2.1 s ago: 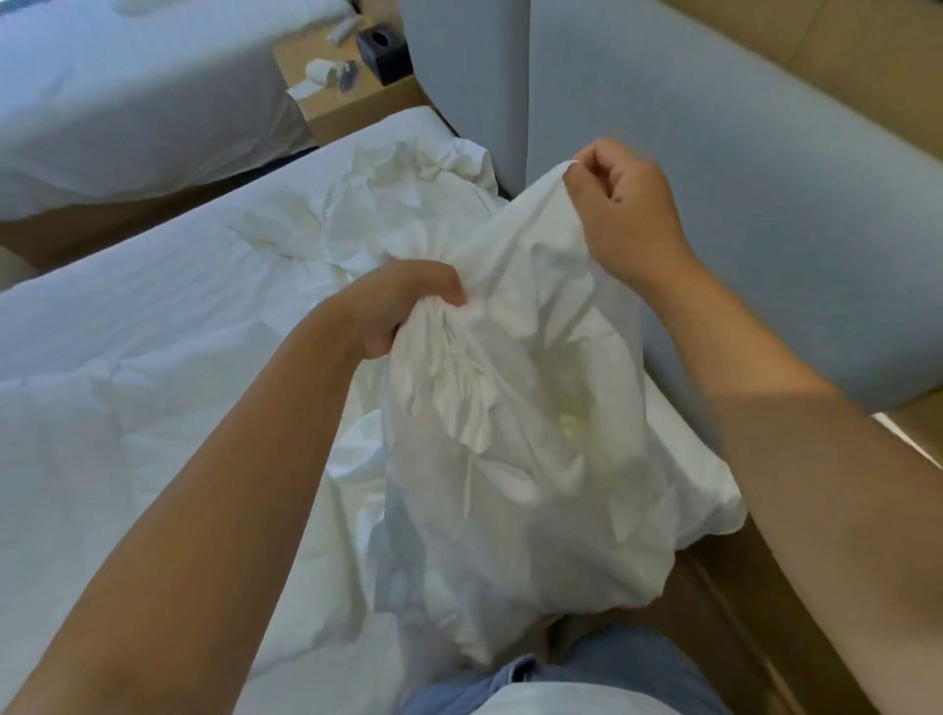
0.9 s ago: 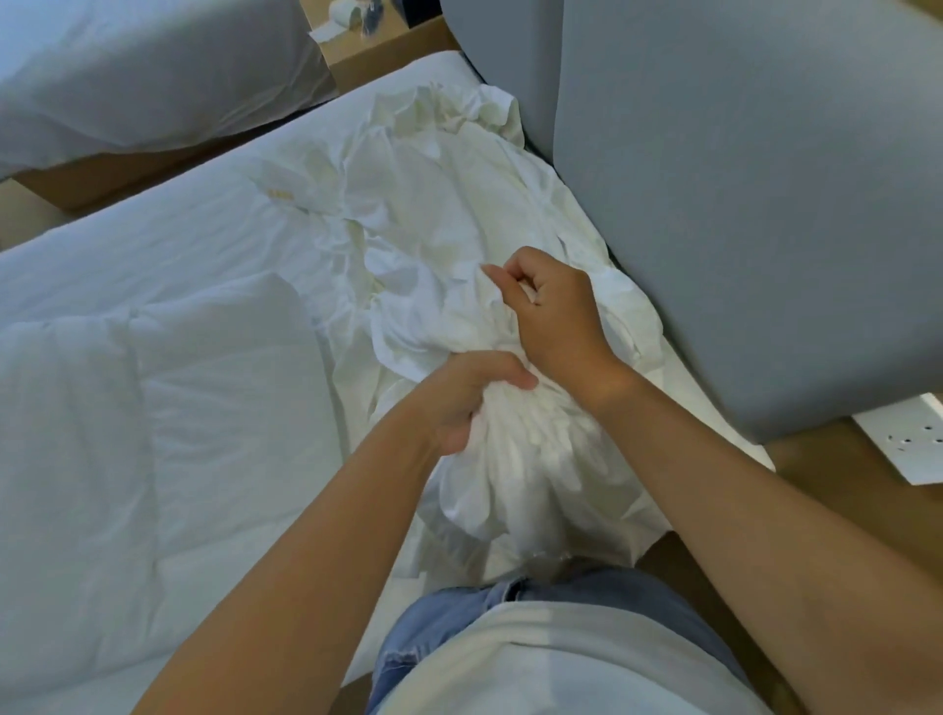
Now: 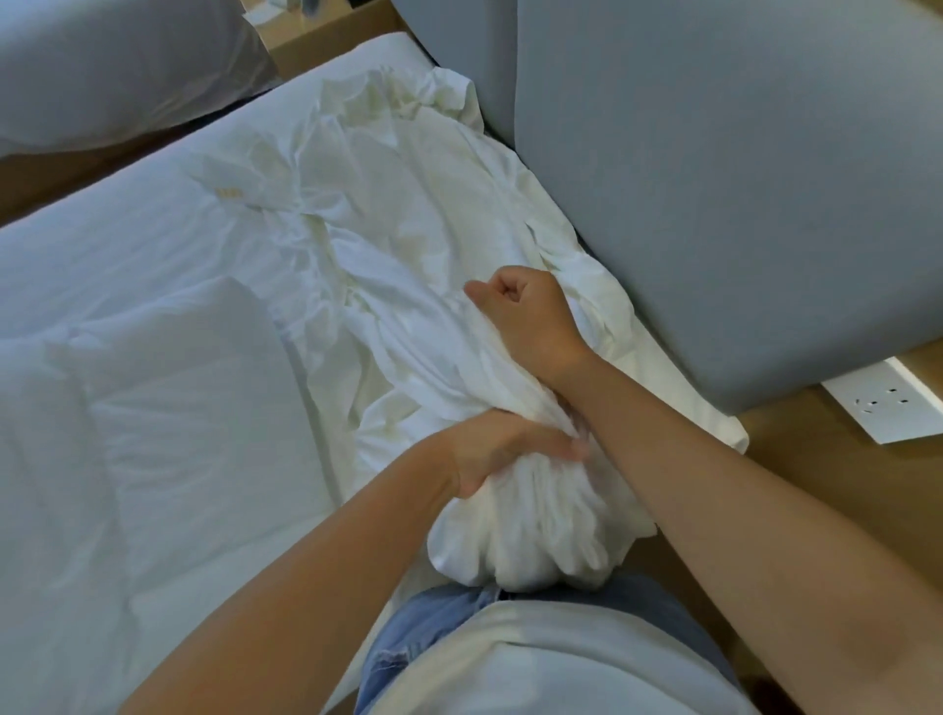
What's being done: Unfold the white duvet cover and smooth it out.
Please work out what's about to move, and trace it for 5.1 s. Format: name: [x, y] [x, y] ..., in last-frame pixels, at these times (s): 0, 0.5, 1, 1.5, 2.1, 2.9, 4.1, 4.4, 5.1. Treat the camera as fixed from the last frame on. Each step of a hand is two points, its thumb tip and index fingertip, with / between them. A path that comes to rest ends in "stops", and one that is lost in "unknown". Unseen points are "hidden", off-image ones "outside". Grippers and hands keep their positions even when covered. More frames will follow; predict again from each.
white duvet cover: [449, 324] [485, 315] [499, 320] [502, 317] [521, 316] [545, 330] [526, 313] [509, 324] [514, 322]
left hand: [588, 462]/[592, 444] [544, 417]/[562, 410] [573, 425]/[581, 408] [563, 411]/[580, 394] [571, 386]/[572, 358] [576, 455]/[571, 443] [616, 399]/[610, 376] [662, 465]/[637, 440] [624, 432]/[629, 421]
right hand: [464, 283]/[499, 308] [576, 352]/[593, 341] [594, 373]/[589, 390] [563, 344]/[562, 345] [568, 408]/[577, 392] [627, 364]/[632, 385] [567, 302]/[578, 317] [544, 300]/[557, 315] [528, 284]/[539, 297]

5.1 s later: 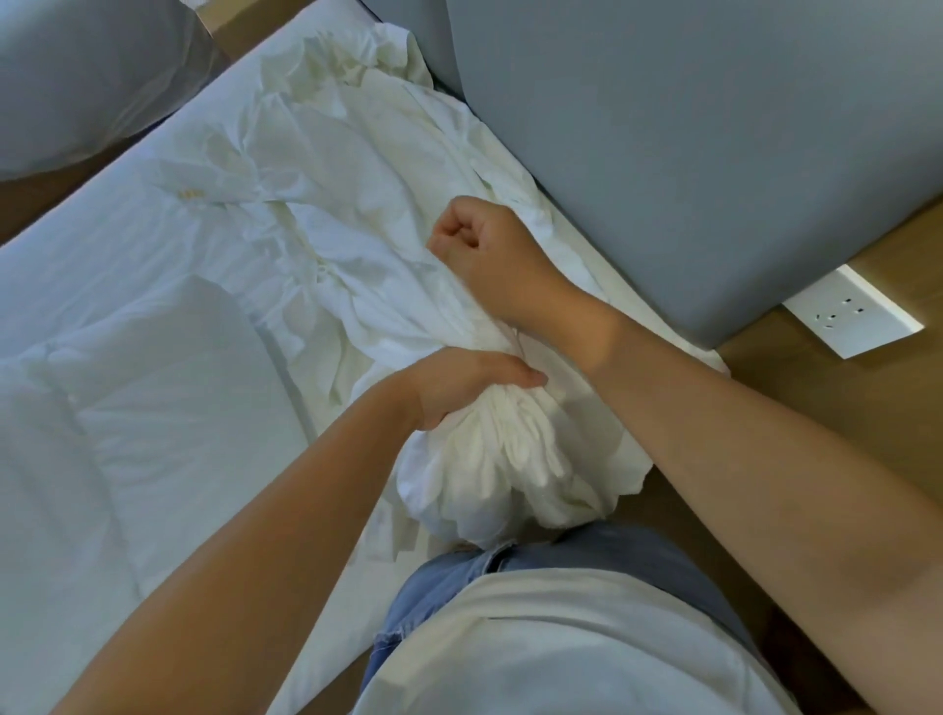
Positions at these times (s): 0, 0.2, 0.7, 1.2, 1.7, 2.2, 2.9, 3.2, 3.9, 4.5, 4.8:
white duvet cover: [420, 280] [453, 275] [495, 281] [460, 264] [369, 281] [372, 291] [387, 258] [394, 250] [403, 240] [396, 245] [402, 256]
left hand: [548, 377]/[555, 366] [502, 345]/[520, 346] [569, 366]/[579, 360] [454, 247]/[453, 254] [291, 349]/[301, 341] [352, 327]/[352, 327] [389, 296]/[390, 291] [406, 291]/[414, 284] [408, 278]/[410, 275] [397, 271]/[404, 268] [342, 302]/[341, 298]
right hand: [430, 238]/[438, 251] [526, 269]/[526, 281] [616, 361]/[611, 374] [571, 188]/[535, 115] [400, 157]/[420, 111] [426, 279]/[431, 287] [422, 230]/[390, 259] [390, 280]/[387, 293] [442, 260]/[439, 264] [432, 263]/[437, 267] [492, 215]/[498, 219]

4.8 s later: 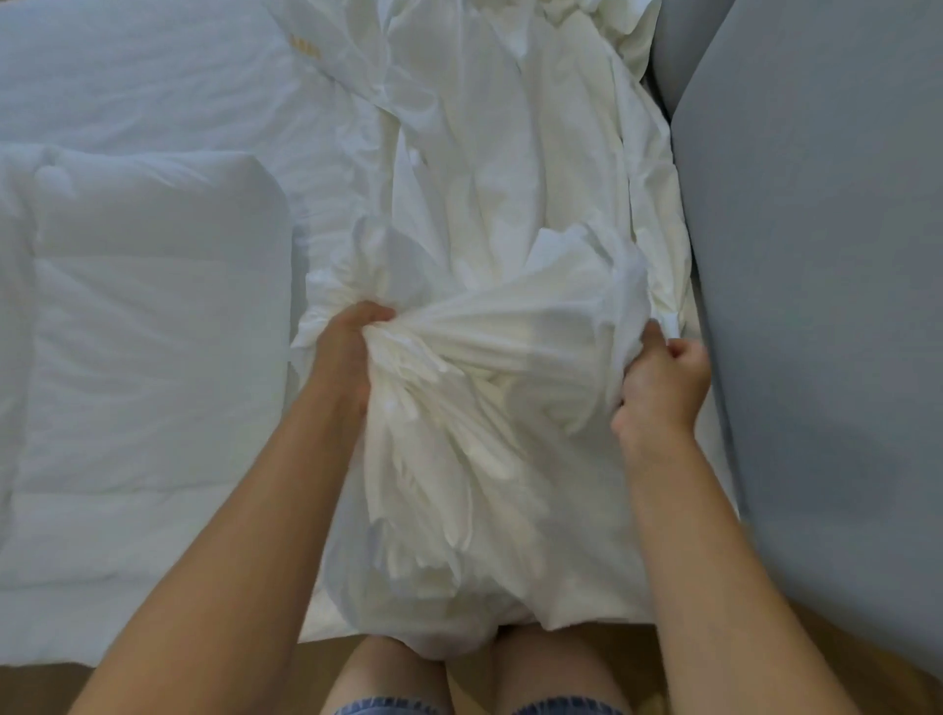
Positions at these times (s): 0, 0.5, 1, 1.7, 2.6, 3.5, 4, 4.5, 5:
white duvet cover: [501, 310] [481, 324] [474, 322] [469, 334] [502, 348] [508, 322] [504, 329] [503, 332] [496, 332]
left hand: [397, 318]/[398, 317] [363, 357]/[360, 338] [370, 342]/[387, 338] [393, 375]/[422, 368] [504, 393]/[511, 390] [517, 378]/[524, 371] [530, 377]/[539, 360] [465, 367]/[467, 364] [392, 346]/[392, 346]
right hand: [643, 323]/[650, 343] [624, 320]/[637, 342] [495, 374]/[557, 337] [378, 432]/[412, 383] [551, 422]/[574, 381] [515, 311]/[514, 327] [523, 328]/[544, 326] [497, 374]/[504, 381] [604, 297]/[616, 297]

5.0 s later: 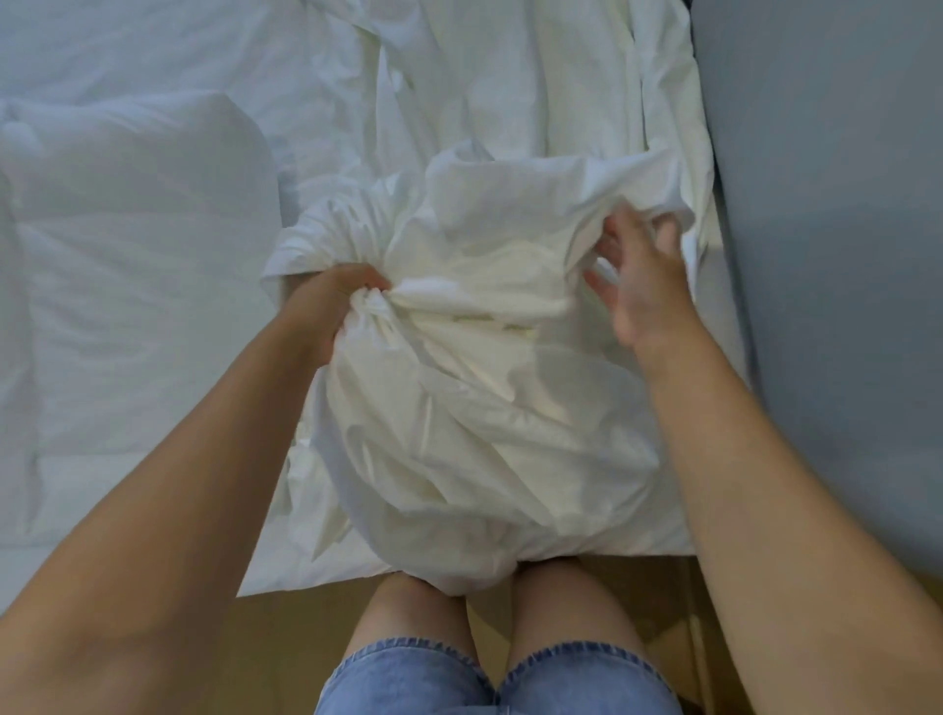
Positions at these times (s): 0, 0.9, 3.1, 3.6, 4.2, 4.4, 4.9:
white duvet cover: [494, 265] [473, 268] [499, 265] [488, 269] [489, 246] [484, 248] [496, 243]
left hand: [384, 289]/[383, 288] [391, 279]/[398, 279] [440, 313]/[444, 314] [454, 311]/[452, 313] [432, 296]/[436, 294] [437, 298]/[445, 316] [465, 265]/[490, 277]
right hand: [611, 215]/[626, 216] [503, 261]/[521, 251] [517, 280]/[522, 302] [468, 238]/[486, 260] [490, 310]/[497, 279] [488, 286]/[493, 263] [462, 310]/[470, 329]

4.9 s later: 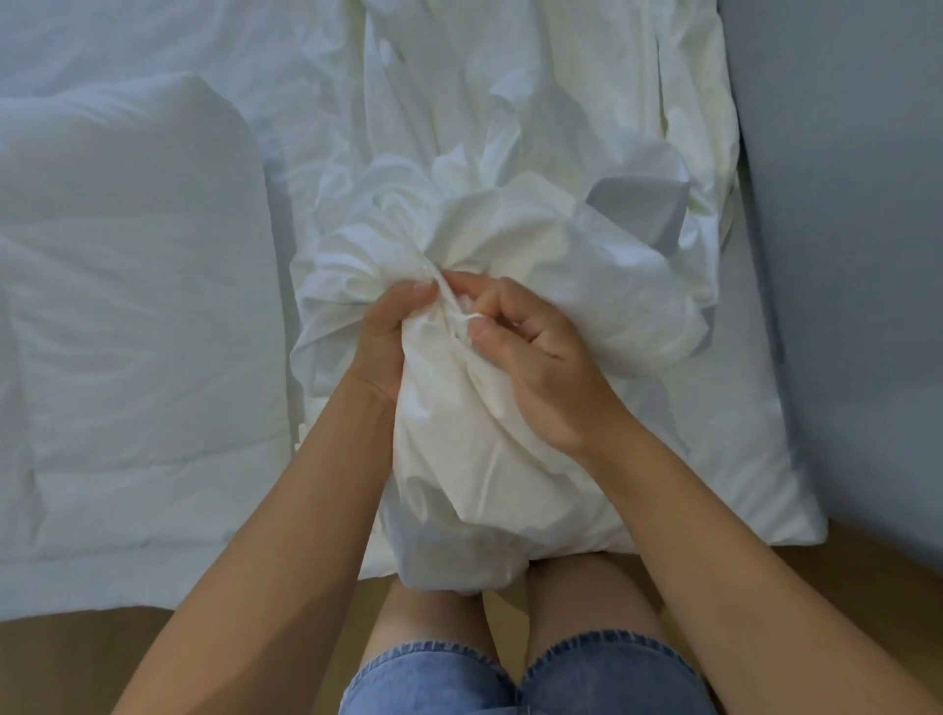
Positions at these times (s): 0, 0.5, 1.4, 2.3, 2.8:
white duvet cover: [501, 251] [512, 257] [513, 260] [522, 259] [521, 265]
left hand: [467, 278]/[495, 289] [491, 297]/[504, 308] [519, 333]/[532, 330] [515, 320]/[525, 330] [501, 331]/[511, 315]
right hand: [465, 326]/[474, 349] [519, 309]/[530, 297] [509, 361]/[484, 342] [491, 341]/[491, 352] [585, 272]/[585, 301]

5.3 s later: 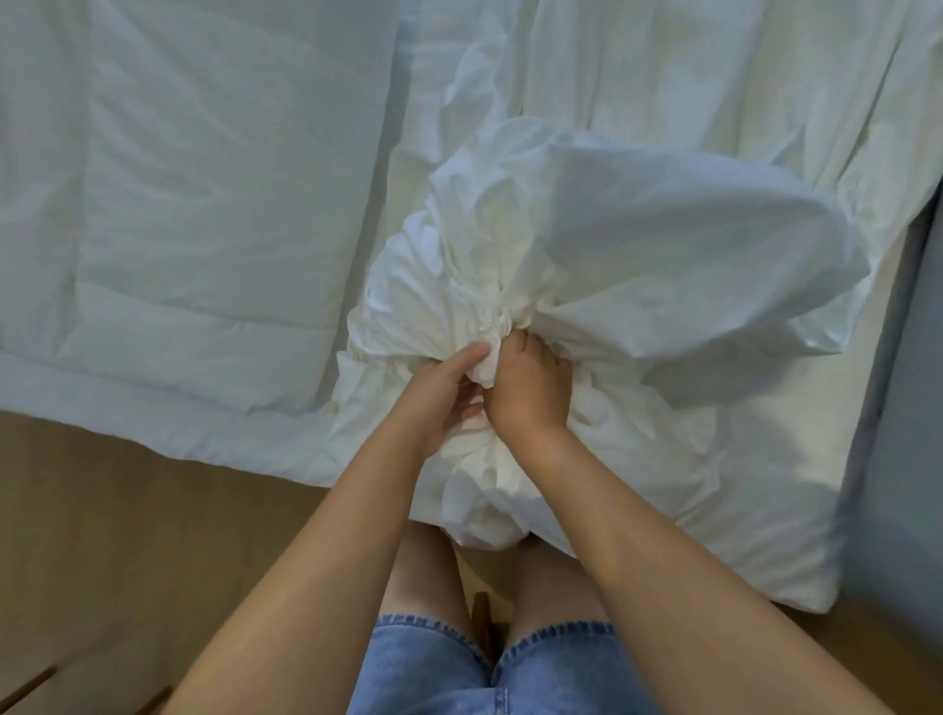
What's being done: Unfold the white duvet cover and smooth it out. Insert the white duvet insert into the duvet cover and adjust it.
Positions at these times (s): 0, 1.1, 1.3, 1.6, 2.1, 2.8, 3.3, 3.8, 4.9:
white duvet cover: [604, 258] [213, 155] [213, 155] [213, 155] [213, 155] hidden hidden hidden hidden
white quilted duvet insert: [184, 184] outside outside outside outside outside outside outside outside
left hand: [494, 344]/[492, 358] [29, 267]/outside [6, 214]/outside [89, 143]/[131, 138] [76, 168]/[115, 158] outside outside outside outside
right hand: [505, 363]/[512, 338] [54, 283]/[46, 190] outside/[7, 136] outside/[54, 23] [49, 158]/[128, 75] outside outside outside outside

